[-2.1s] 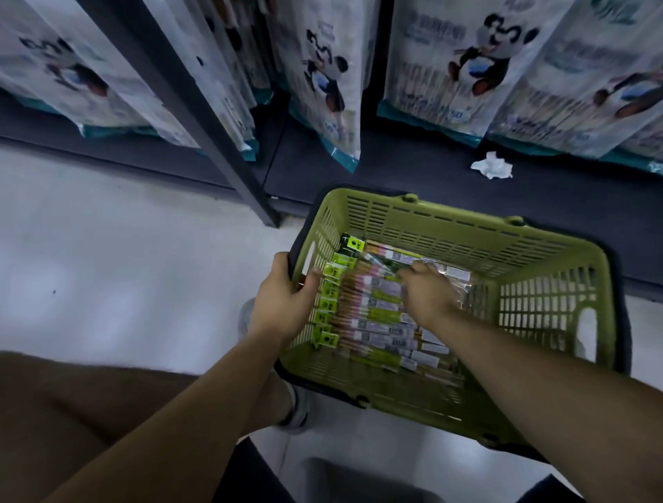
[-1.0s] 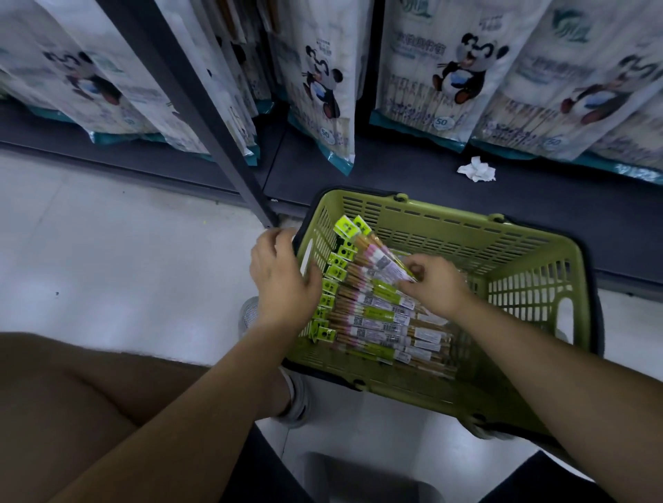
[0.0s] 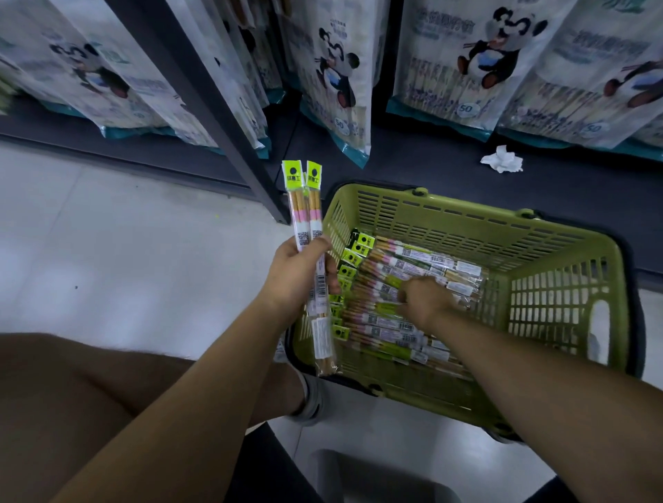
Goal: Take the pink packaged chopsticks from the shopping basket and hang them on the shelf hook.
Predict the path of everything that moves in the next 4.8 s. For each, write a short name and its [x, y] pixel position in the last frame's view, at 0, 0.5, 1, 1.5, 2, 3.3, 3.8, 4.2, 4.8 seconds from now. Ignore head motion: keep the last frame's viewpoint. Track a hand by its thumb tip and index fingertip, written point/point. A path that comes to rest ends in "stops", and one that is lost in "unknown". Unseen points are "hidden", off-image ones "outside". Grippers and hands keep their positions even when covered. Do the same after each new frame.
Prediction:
bunch of pink chopstick packs: [313, 264] [312, 265] [348, 265] [322, 275] [306, 270] [451, 122] hidden hidden hidden
left hand: [326, 241]/[325, 249] [326, 240]/[324, 248] [352, 234]/[363, 233] [331, 232]/[331, 239] [324, 239]/[322, 241] [528, 33]/[475, 45] unknown
right hand: [400, 307]/[402, 297] [398, 309]/[405, 303] [369, 266]/[372, 266] [366, 257]/[356, 255] [393, 331]/[398, 312] [464, 133]/[491, 98] unknown

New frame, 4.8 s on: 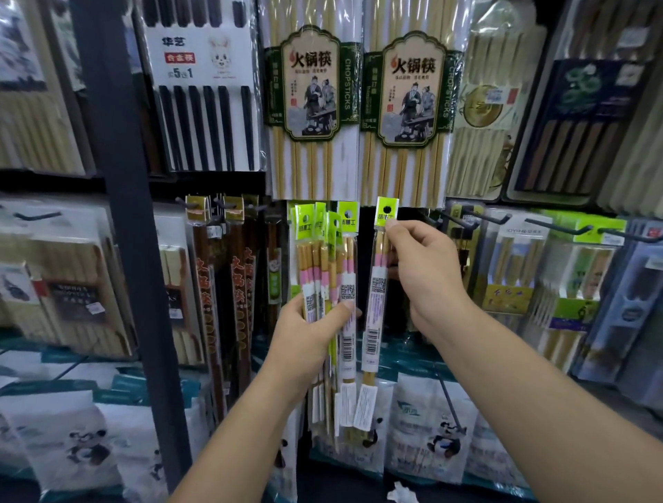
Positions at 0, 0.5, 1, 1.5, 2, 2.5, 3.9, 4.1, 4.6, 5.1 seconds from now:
bunch of pink chopstick packs: [326, 316] [328, 323] [331, 325] [335, 325] [325, 327] [332, 331] [325, 335] [327, 335] [326, 332] [321, 334]
pink chopstick pack: [375, 311] [380, 305] [388, 305] hidden hidden hidden hidden hidden hidden hidden
pink chopstick pack: hidden hidden hidden [364, 328] [389, 307] [379, 297] hidden hidden hidden hidden
pink chopstick pack: hidden hidden hidden hidden hidden hidden hidden [345, 338] [375, 328] [385, 318]
left hand: [355, 295]/[325, 281] [355, 303]/[347, 292] [363, 301]/[332, 285] [368, 317]/[362, 305] [355, 308]/[351, 300] [356, 306]/[350, 306] [364, 314]/[347, 304] [367, 311]/[355, 307] [354, 302]/[344, 301] [338, 296]/[336, 311]
right hand: [389, 223]/[374, 235] [392, 219]/[381, 240] [392, 227]/[381, 245] [385, 235]/[373, 248] [398, 220]/[386, 235] [398, 232]/[393, 246] [397, 235]/[396, 254] [360, 254]/[359, 271] [383, 242]/[374, 251] [396, 224]/[387, 243]

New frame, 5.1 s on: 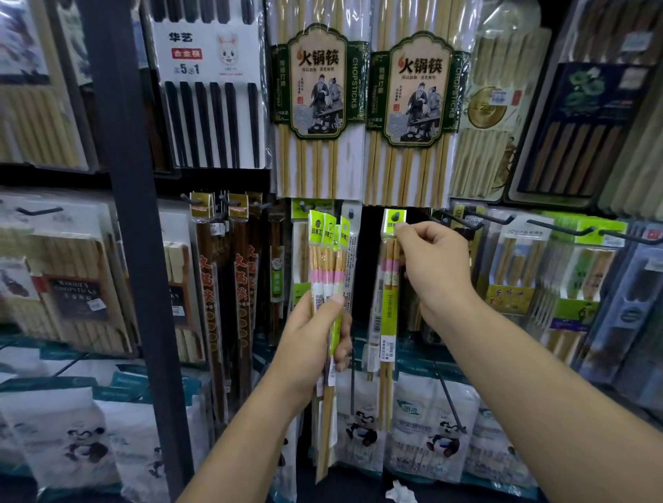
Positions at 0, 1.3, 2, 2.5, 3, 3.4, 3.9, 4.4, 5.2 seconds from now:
bunch of pink chopstick packs: [326, 332] [337, 323] [337, 327] [336, 329] [331, 333] [331, 333] [334, 333] [325, 336] [339, 327]
pink chopstick pack: hidden hidden hidden [354, 326] [391, 312] [386, 301] [383, 308] hidden hidden
pink chopstick pack: hidden hidden hidden hidden hidden hidden [352, 331] [386, 313] [380, 302]
left hand: [344, 294]/[341, 309] [353, 299]/[361, 300] [358, 303]/[360, 296] [363, 308]/[368, 301] [342, 296]/[358, 298] [343, 297]/[355, 298] [359, 303]/[369, 296] [346, 294]/[347, 310] [351, 300]/[359, 294]
right hand: [401, 223]/[392, 242] [402, 219]/[392, 244] [402, 232]/[400, 252] [369, 243]/[362, 262] [402, 224]/[394, 252] [399, 235]/[392, 255] [369, 251]/[360, 263] [403, 224]/[390, 245] [378, 244]/[371, 253]

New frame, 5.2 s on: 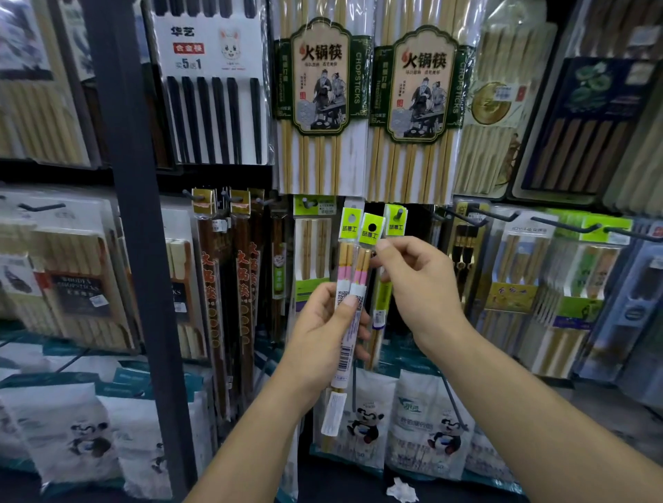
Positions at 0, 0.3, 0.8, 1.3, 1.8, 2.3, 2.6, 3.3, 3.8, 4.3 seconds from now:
pink chopstick pack: [351, 324] [354, 324] [388, 306] [390, 295] hidden hidden hidden hidden hidden hidden
pink chopstick pack: hidden hidden [338, 319] [355, 321] [386, 305] [394, 293] [387, 295] [384, 278] [387, 283] hidden
left hand: [353, 296]/[361, 291] [359, 295]/[369, 289] [347, 293]/[365, 298] [354, 306]/[379, 303] [386, 297]/[393, 286] [376, 280]/[374, 271] [386, 256]/[371, 241] [383, 237]/[375, 234] [382, 337]/[362, 307] outside
right hand: [380, 241]/[373, 249] [379, 237]/[370, 249] [408, 216]/[396, 232] [406, 234]/[398, 244] [406, 214]/[394, 236] [405, 231]/[404, 250] [389, 262]/[394, 238] [380, 258]/[390, 236] [400, 355]/[395, 338] outside

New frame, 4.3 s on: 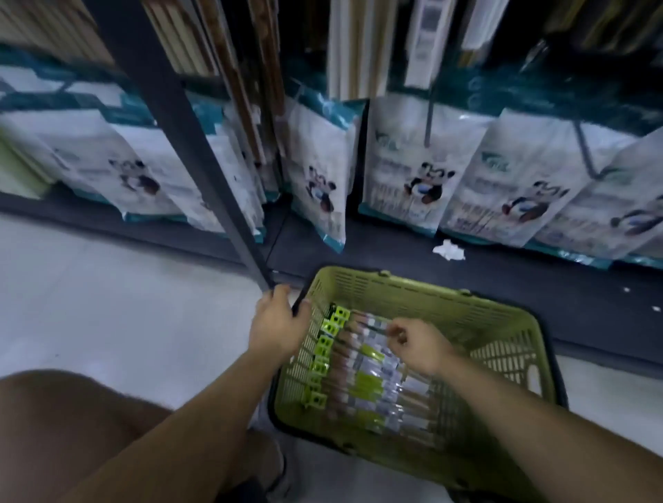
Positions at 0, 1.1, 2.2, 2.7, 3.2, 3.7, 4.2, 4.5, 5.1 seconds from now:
bunch of pink chopstick packs: hidden [383, 345] [313, 287] [300, 295] [302, 295] [302, 295] [303, 296] [308, 295] [334, 318]
left hand: [306, 302]/[293, 296] [306, 315]/[305, 329] [316, 317]/[319, 320] [309, 308]/[311, 313] [310, 308]/[313, 312] [311, 309]/[314, 312] [311, 309]/[314, 312] [314, 311]/[317, 316] [348, 343]/[338, 311]
right hand: [386, 340]/[383, 334] [367, 362]/[368, 352] [358, 317]/[359, 310] [385, 335]/[393, 318] [390, 338]/[389, 325] [376, 344]/[377, 332] [381, 345]/[384, 342] [376, 341]/[385, 340] [325, 315]/[324, 313]

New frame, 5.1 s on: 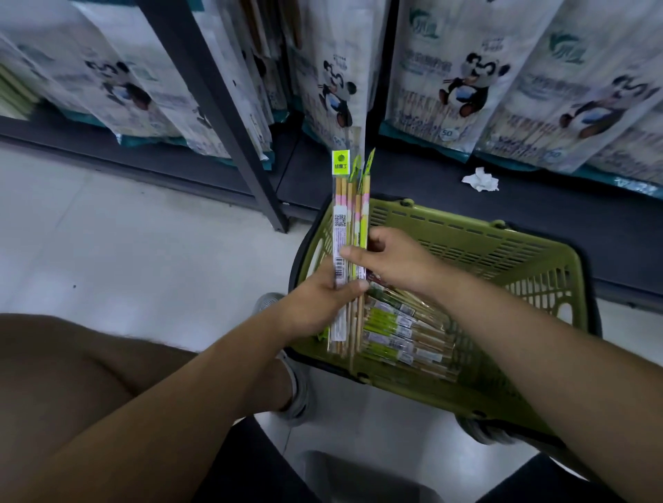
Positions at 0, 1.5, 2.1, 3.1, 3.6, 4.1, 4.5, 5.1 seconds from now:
bunch of pink chopstick packs: [349, 251] [317, 231] [317, 230] [374, 240] [390, 211] [393, 173] [429, 111] outside
few pink chopstick packs: hidden [386, 323] [398, 259] [415, 232] hidden hidden hidden hidden
left hand: [365, 278]/[354, 245] [322, 259]/[319, 250] [328, 257]/[329, 253] [389, 268]/[392, 248] [404, 256]/[402, 228] [414, 240]/[406, 212] [433, 210]/[426, 167] [508, 115]/[470, 67]
right hand: [339, 248]/[338, 247] [382, 325]/[384, 310] [399, 271]/[404, 273] [404, 240]/[415, 236] [409, 210]/[410, 222] [411, 177]/[424, 185] [452, 104]/[474, 109] outside

